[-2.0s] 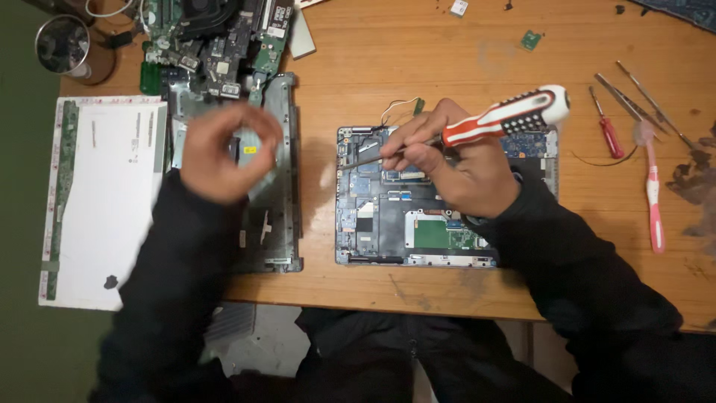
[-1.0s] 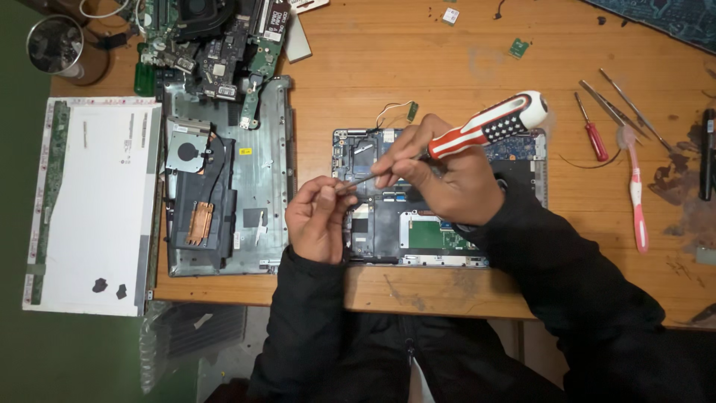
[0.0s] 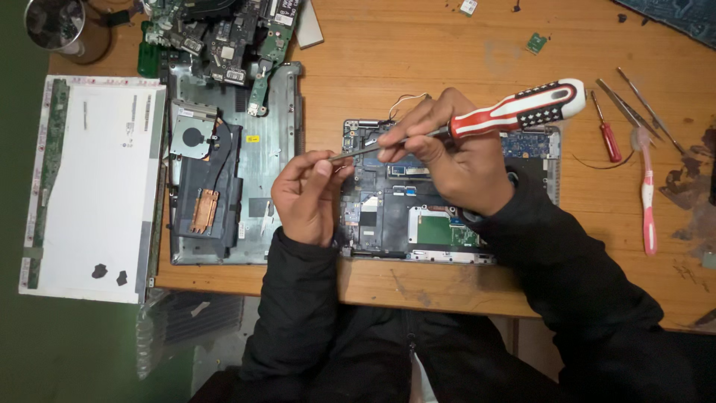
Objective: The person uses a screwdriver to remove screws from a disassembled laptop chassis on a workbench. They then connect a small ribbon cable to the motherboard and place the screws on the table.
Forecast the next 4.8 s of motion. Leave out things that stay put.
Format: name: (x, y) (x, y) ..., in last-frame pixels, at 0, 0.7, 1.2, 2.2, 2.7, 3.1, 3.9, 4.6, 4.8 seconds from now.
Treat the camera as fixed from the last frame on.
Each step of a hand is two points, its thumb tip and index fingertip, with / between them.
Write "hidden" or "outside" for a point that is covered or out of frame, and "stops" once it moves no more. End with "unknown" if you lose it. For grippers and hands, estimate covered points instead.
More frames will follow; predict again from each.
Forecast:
stars-and-stripes screwdriver: (479, 121) (473, 118) (462, 114) (366, 92) (356, 95) (353, 100) (380, 82) (538, 162) (538, 162)
left hand: (324, 165)/(326, 155) (321, 173)/(323, 163) (320, 168)/(326, 161) (349, 154)/(350, 140) (355, 146)/(352, 139) (359, 147)/(349, 140) (273, 148)/(272, 137) (284, 242)/(283, 239) (287, 241)/(289, 239)
right hand: (412, 141)/(420, 134) (408, 143)/(416, 136) (402, 136)/(407, 131) (353, 131)/(358, 120) (352, 136)/(356, 122) (349, 138)/(367, 121) (357, 124)/(357, 119) (505, 135)/(499, 130) (502, 136)/(496, 133)

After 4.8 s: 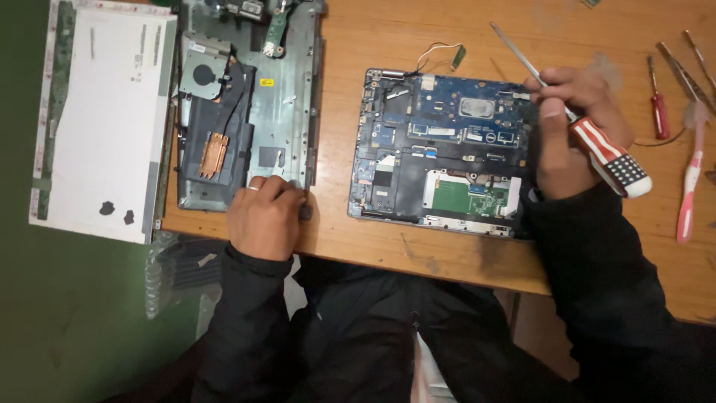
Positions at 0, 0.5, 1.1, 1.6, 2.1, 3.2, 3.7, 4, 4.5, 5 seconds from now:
stars-and-stripes screwdriver: (588, 134) (583, 146) (541, 171) (559, 164) (569, 161) (581, 85) (432, 17) (419, 14) (388, 1) outside
left hand: (298, 199)/(300, 197) (298, 194)/(293, 194) (364, 184)/(354, 174) (366, 183)/(351, 173) (375, 186)/(359, 178) (387, 170)/(380, 147) (355, 153)/(340, 128) (355, 151)/(341, 125) (356, 82)/(349, 67) (371, 68)/(367, 59)
right hand: (550, 101)/(544, 97) (538, 111)/(536, 106) (465, 175)/(469, 170) (477, 172)/(485, 171) (489, 167)/(496, 169) (497, 117)/(488, 118) (401, 53)/(400, 57) (387, 48)/(391, 53) (382, 49)/(378, 50) (360, 52)/(373, 27)

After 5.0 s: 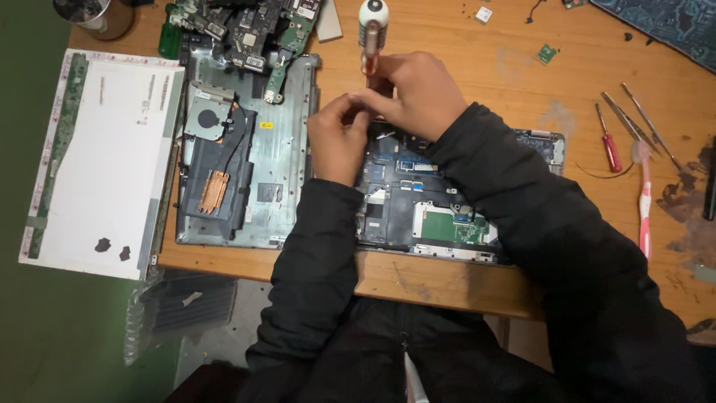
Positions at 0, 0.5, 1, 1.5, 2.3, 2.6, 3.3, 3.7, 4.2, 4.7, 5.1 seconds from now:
stars-and-stripes screwdriver: (370, 54) (364, 59) (379, 71) (449, 67) (573, 174) (584, 173) (676, 150) (673, 148) (668, 151) (713, 125) (688, 116)
left hand: (367, 110)/(364, 102) (365, 108)/(363, 101) (363, 115)/(366, 109) (271, 155)/(266, 148) (306, 228)/(304, 226) (307, 226)/(300, 228) (478, 136)/(484, 129) (481, 144)/(483, 142) (480, 148)/(483, 151) (493, 140)/(502, 135) (522, 130)/(520, 127)
right hand: (359, 96)/(371, 76) (366, 98)/(366, 81) (381, 98)/(373, 84) (413, 92)/(405, 87) (517, 167)/(523, 162) (527, 169)/(531, 167) (615, 146)/(605, 143) (604, 148)/(602, 144) (597, 150)/(598, 148) (643, 136)/(616, 136) (624, 120)/(606, 126)

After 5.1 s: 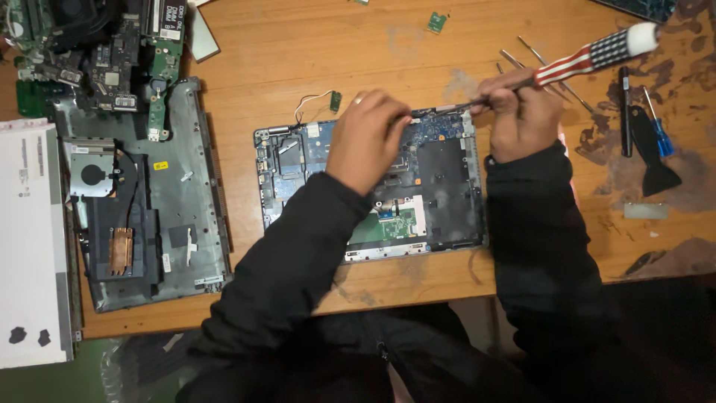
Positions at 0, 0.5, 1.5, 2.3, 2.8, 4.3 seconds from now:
stars-and-stripes screwdriver: (555, 72) (548, 73) (466, 52) (491, 41) (499, 40) (579, 22)
left hand: (406, 119)/(404, 116) (423, 111)/(416, 110) (422, 111)/(420, 105) (438, 99)/(443, 85) (448, 104)/(446, 87) (438, 129)/(424, 125)
right hand: (496, 90)/(489, 95) (488, 85)/(487, 91) (433, 79)/(449, 81) (447, 74)/(467, 54) (453, 73)/(460, 62) (505, 55)/(503, 54)

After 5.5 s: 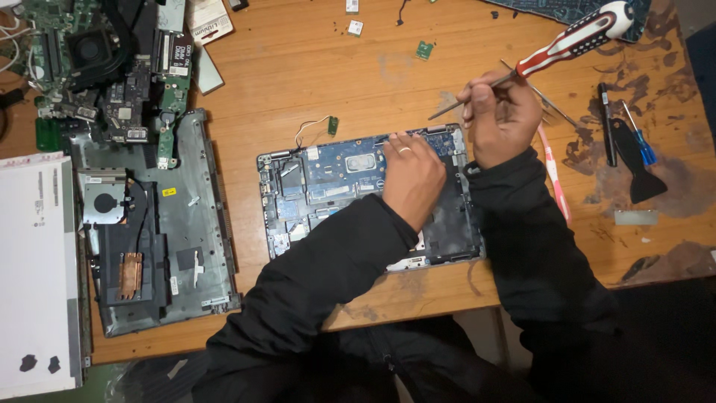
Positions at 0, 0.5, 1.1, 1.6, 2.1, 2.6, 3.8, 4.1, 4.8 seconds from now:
stars-and-stripes screwdriver: (536, 62) (537, 62) (539, 64) (612, 80) (506, 292) (480, 302) (497, 320) (499, 321) (521, 334)
left hand: (424, 161)/(412, 134) (430, 163)/(413, 132) (446, 167)/(415, 151) (244, 243)/(227, 219) (282, 304)/(268, 286) (285, 296)/(271, 283) (280, 299)/(267, 290) (284, 299)/(270, 288) (286, 294)/(271, 283)
right hand: (477, 85)/(478, 85) (479, 89)/(478, 86) (482, 87)/(480, 86) (570, 89)/(564, 88) (489, 247)/(484, 240) (462, 255)/(468, 255) (483, 264)/(484, 260) (487, 264)/(487, 262) (505, 305)/(478, 270)

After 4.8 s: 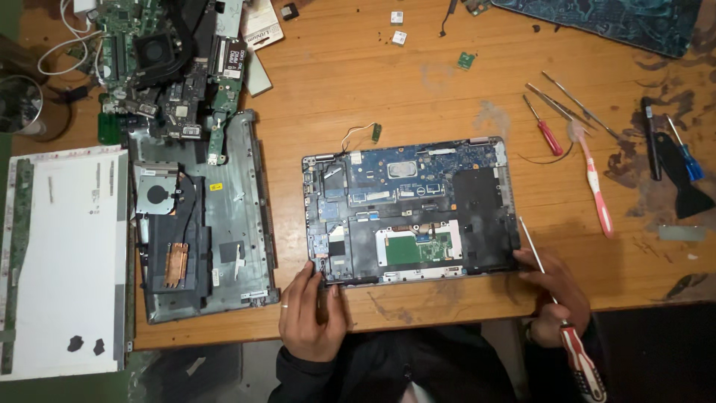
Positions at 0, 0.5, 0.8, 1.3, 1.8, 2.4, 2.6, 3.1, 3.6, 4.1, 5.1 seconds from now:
stars-and-stripes screwdriver: (572, 339) (551, 352) (543, 334) (534, 334) (531, 330) (531, 327) (528, 320) (529, 325) (533, 328) (533, 328) (570, 329)
left hand: (329, 287)/(315, 274) (328, 285)/(316, 272) (297, 287)/(291, 274) (214, 277)/(210, 270) (195, 258)/(190, 253) (143, 333)/(158, 313) (162, 278)/(169, 274) (227, 155)/(223, 155) (243, 155)/(240, 154) (224, 157)/(218, 160) (410, 316)/(411, 312)
right hand: (557, 309)/(523, 273) (524, 313)/(514, 278) (512, 305)/(517, 272) (507, 299)/(510, 269) (508, 287)/(513, 267) (513, 272)/(513, 258) (508, 269)/(513, 261) (506, 273)/(510, 263) (510, 275)/(512, 264) (510, 273)/(514, 265) (500, 334)/(479, 315)

